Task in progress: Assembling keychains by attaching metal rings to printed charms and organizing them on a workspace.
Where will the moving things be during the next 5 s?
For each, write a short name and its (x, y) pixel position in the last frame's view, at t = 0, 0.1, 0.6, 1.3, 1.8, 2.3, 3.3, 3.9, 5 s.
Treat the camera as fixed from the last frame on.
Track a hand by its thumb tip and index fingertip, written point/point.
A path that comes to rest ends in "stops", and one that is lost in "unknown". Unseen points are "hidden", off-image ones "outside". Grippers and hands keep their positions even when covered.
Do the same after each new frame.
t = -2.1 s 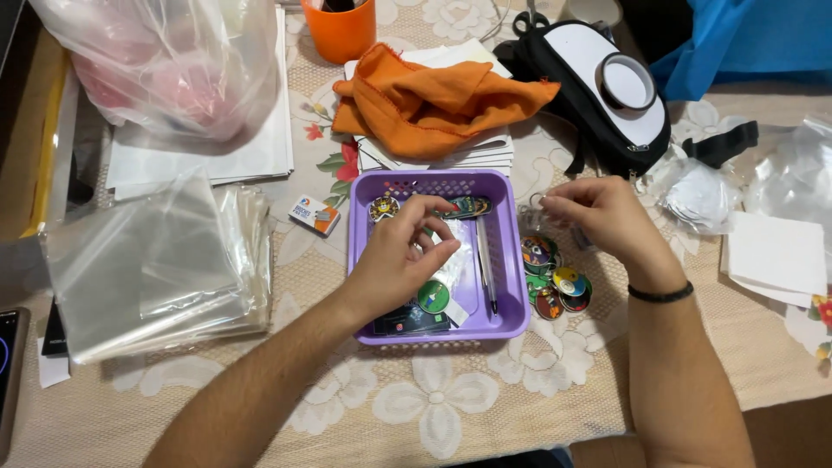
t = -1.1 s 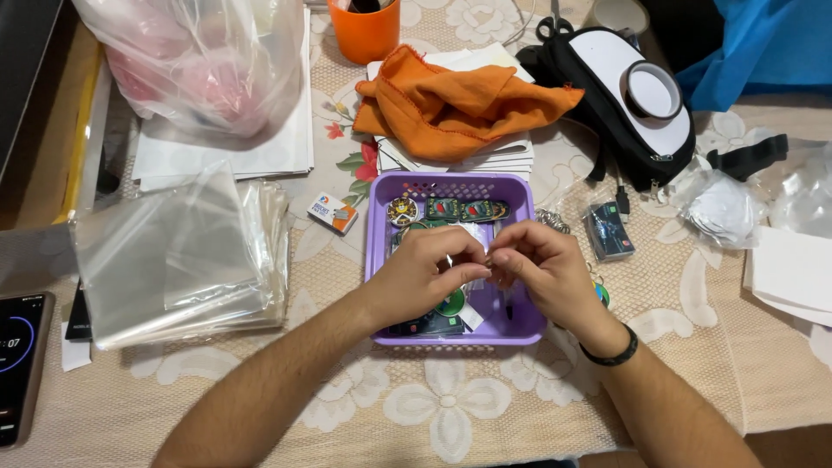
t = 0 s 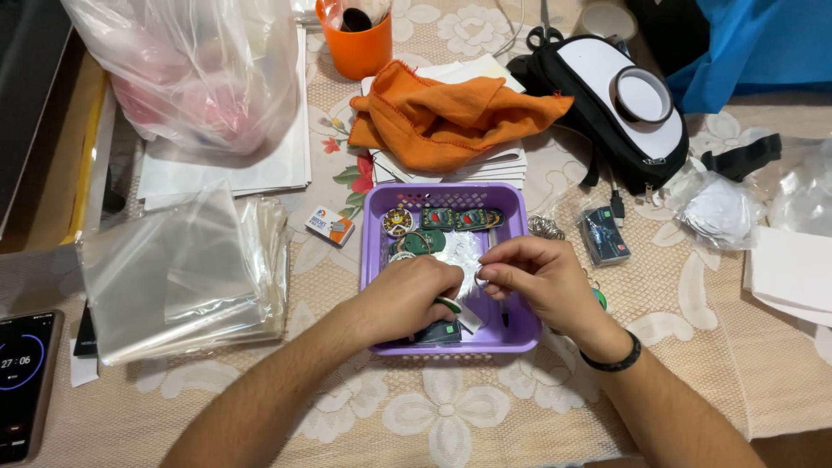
green round charm: (447, 304) (452, 290) (455, 266) (463, 266) (462, 270) (457, 284) (459, 267) (471, 287) (476, 290)
left hand: (451, 322)/(445, 298) (462, 304)/(455, 289) (471, 278)/(475, 282) (469, 269)/(478, 269) (468, 280)/(473, 274) (472, 293)/(464, 288) (470, 270)/(476, 263) (480, 287)/(487, 283) (477, 290)/(478, 299)
right hand: (485, 271)/(482, 257) (483, 271)/(478, 254) (487, 256)/(484, 249) (484, 261)/(486, 254) (483, 270)/(485, 267) (483, 278)/(481, 276) (479, 270)/(476, 254) (487, 274)/(481, 273) (487, 274)/(491, 278)

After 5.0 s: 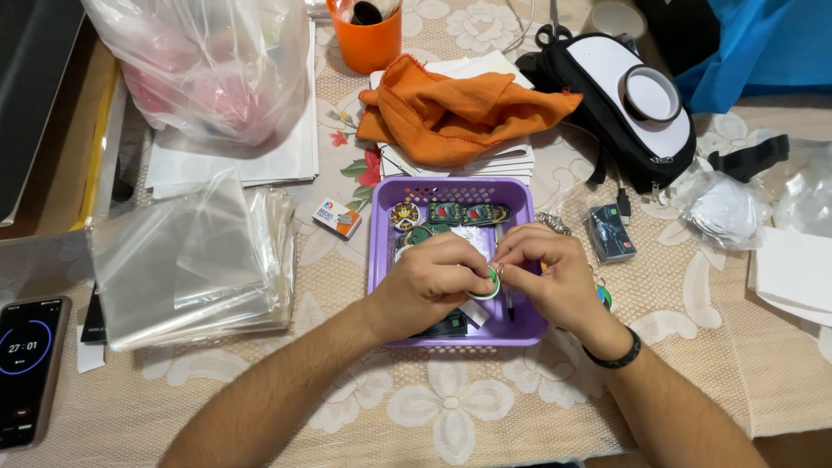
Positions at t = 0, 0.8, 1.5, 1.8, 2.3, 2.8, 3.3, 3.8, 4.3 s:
green round charm: (485, 283) (485, 286) (590, 292) stops
small clear bag of key rings: (553, 224) (553, 224) (553, 224) (553, 224) (553, 224) (547, 229) (541, 220) (458, 260) (464, 268)
metal key ring with chain: (497, 269) (495, 269) (576, 270) (577, 268) hidden hidden hidden hidden hidden
left hand: (486, 284)/(486, 292) (490, 289)/(489, 296) (469, 258)/(478, 254) (468, 257)/(476, 254) (468, 258)/(478, 255) (472, 262)/(482, 257) (480, 285)/(478, 211) (475, 278)/(482, 248) (475, 289)/(472, 260)
right hand: (494, 268)/(498, 272) (498, 265)/(504, 272) (567, 270)/(583, 272) (584, 227)/(584, 220) (559, 205)/(577, 203) (542, 235)/(559, 220) (533, 220)/(543, 213) (478, 269)/(482, 257) (491, 264)/(493, 270)

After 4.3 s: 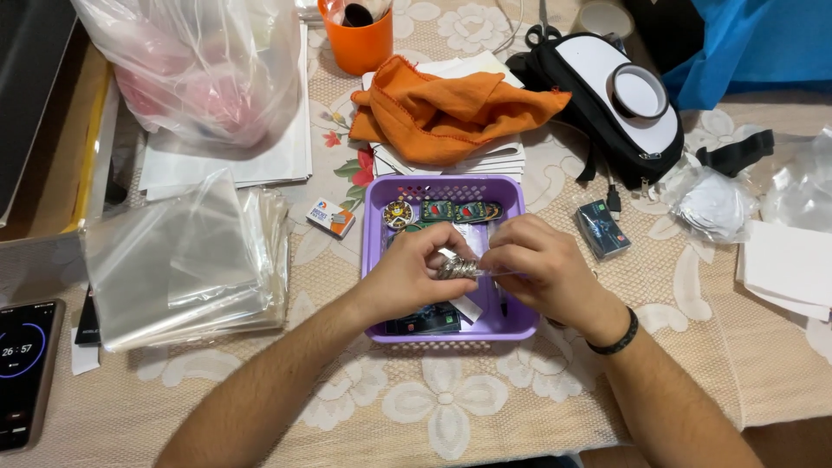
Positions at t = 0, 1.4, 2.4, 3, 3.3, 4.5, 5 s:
yellow and blue round charm: (409, 294) (409, 294) (409, 294) (413, 290) (416, 287) (459, 256) (471, 266)
small clear bag of key rings: (458, 266) (464, 264) (550, 210) stops
metal key ring with chain: hidden (512, 238) (607, 164) (484, 263) (493, 247) (489, 257) (486, 254)
left hand: (469, 287)/(465, 258) (474, 290)/(477, 253) (427, 236)/(439, 235) (403, 288)/(420, 274) (408, 295)/(416, 287) (469, 258)/(464, 253) (473, 266)/(486, 257)
right hand: (484, 262)/(486, 267) (508, 255)/(522, 247) (626, 154)/(605, 152) (477, 262)/(483, 256) (478, 254)/(481, 251) (495, 251)/(486, 242) (491, 252)/(483, 242)

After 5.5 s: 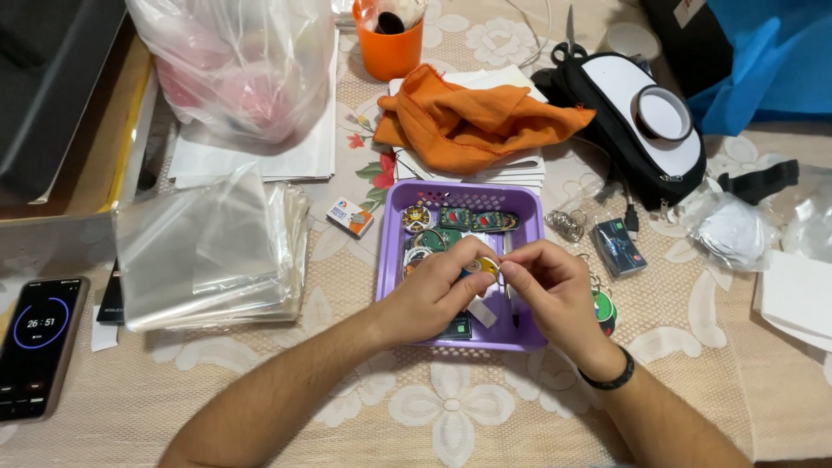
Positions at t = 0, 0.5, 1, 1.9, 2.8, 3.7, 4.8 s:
yellow and blue round charm: (482, 266) (482, 270) (481, 275) (472, 296) (491, 285) (476, 275) (593, 302)
metal key ring with chain: (502, 270) (505, 273) (501, 279) (488, 296) (500, 277) (496, 277) (576, 286)
left hand: (491, 272)/(499, 266) (489, 275)/(501, 268) (490, 286)/(497, 276) (478, 298)/(471, 300) (489, 279)/(493, 282) (489, 290)/(488, 273) (466, 257)/(475, 249)
right hand: (501, 264)/(499, 259) (510, 270)/(505, 265) (507, 273)/(502, 271) (498, 286)/(491, 282) (500, 269)/(498, 268) (500, 274)/(495, 272) (575, 289)/(581, 294)

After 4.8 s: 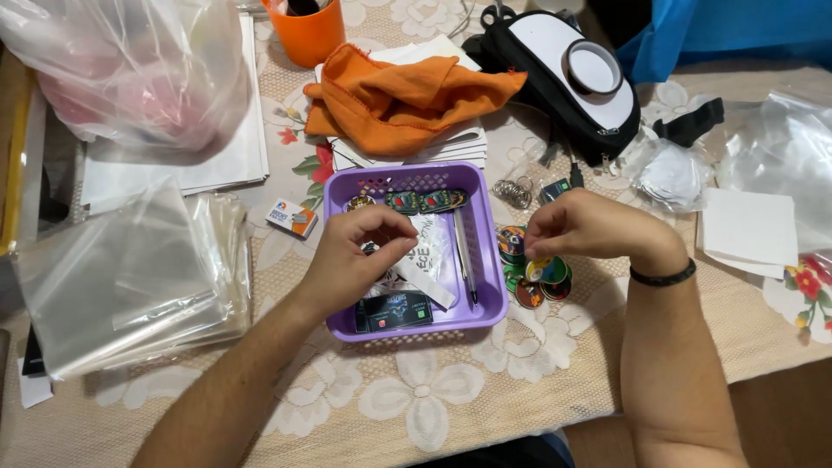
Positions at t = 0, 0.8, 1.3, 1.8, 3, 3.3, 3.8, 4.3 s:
small clear bag of key rings: (512, 192) (512, 192) (512, 192) (510, 200) (405, 253) (402, 250) (407, 255) (406, 257)
left hand: (411, 241)/(418, 232) (410, 242)/(417, 233) (410, 242)/(419, 235) (410, 243)/(419, 233) (430, 262)/(433, 240) (429, 257)/(431, 235) (425, 258)/(436, 237) (422, 257)/(434, 231)
right hand: (527, 256)/(534, 259) (538, 153)/(548, 136) (516, 196)/(526, 144) (527, 198)/(518, 161) (435, 254)/(437, 231) (451, 242)/(468, 219) (454, 253)/(438, 245) (462, 263)/(436, 244)

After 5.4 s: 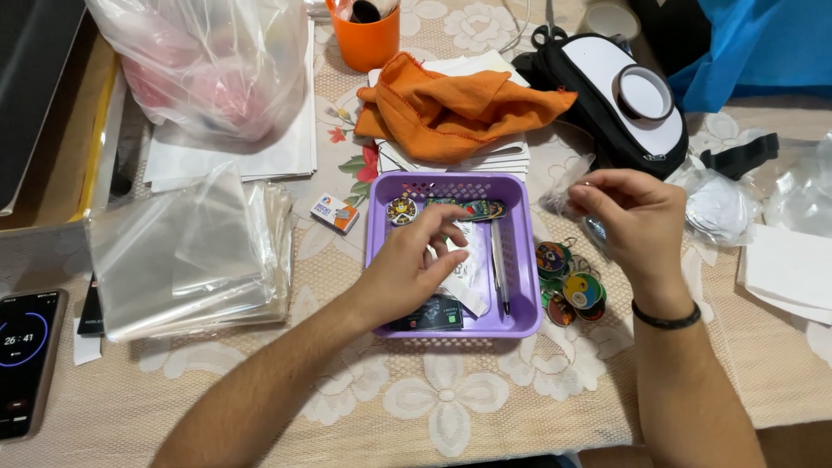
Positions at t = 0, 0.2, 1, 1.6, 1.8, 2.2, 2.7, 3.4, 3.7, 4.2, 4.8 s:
brown round charm: hidden hidden hidden hidden hidden hidden (416, 271) (457, 254) (460, 257) (459, 258) (466, 260)
metal key ring with chain: (580, 191) (565, 189) (598, 159) (486, 266) (482, 265) (488, 252) (480, 259) stops
left hand: (463, 253)/(468, 218) (443, 238)/(449, 206) (454, 248)/(460, 225) (488, 278)/(487, 271) (481, 264)/(483, 270) (454, 247)/(460, 253) (403, 280)/(416, 250) (469, 258)/(475, 261) (470, 256)/(484, 257) (474, 268)/(476, 256) (473, 259)/(480, 256)
right hand: (574, 188)/(577, 186) (563, 188)/(569, 179) (598, 155)/(603, 151) (486, 264)/(484, 247) (484, 263)/(474, 256) (497, 246)/(492, 241) (482, 264)/(480, 244) (479, 256)/(476, 250) (483, 252)/(481, 245) (483, 252)/(477, 244) (485, 257)/(483, 249)

